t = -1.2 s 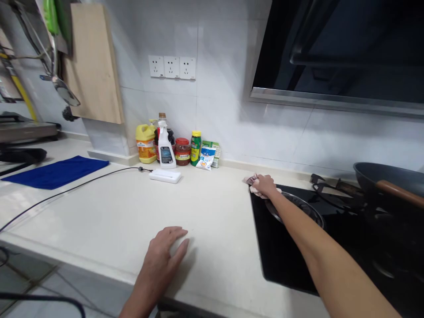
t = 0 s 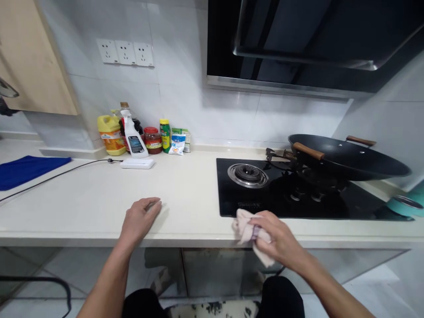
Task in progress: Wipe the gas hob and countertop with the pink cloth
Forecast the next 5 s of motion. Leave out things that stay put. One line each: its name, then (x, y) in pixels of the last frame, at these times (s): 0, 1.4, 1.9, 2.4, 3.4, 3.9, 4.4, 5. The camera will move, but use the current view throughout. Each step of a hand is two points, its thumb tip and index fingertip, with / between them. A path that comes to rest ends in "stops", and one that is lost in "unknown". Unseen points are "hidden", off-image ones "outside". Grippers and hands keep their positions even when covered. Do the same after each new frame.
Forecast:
pink cloth: (252, 234) (245, 209) (269, 209) (234, 205) (175, 174) (141, 207) (150, 225) (180, 231)
left hand: (160, 204)/(159, 203) (162, 205)/(161, 203) (163, 205)/(162, 204) (158, 203)/(159, 201) (133, 209)/(136, 198) (102, 208)/(107, 201) (133, 199)/(138, 198) (163, 226)/(169, 219)
right hand: (259, 238)/(249, 226) (248, 201)/(244, 196) (293, 198)/(287, 188) (221, 223)/(220, 204) (159, 178)/(163, 170) (109, 234)/(110, 215) (124, 263)/(127, 229) (165, 257)/(165, 226)

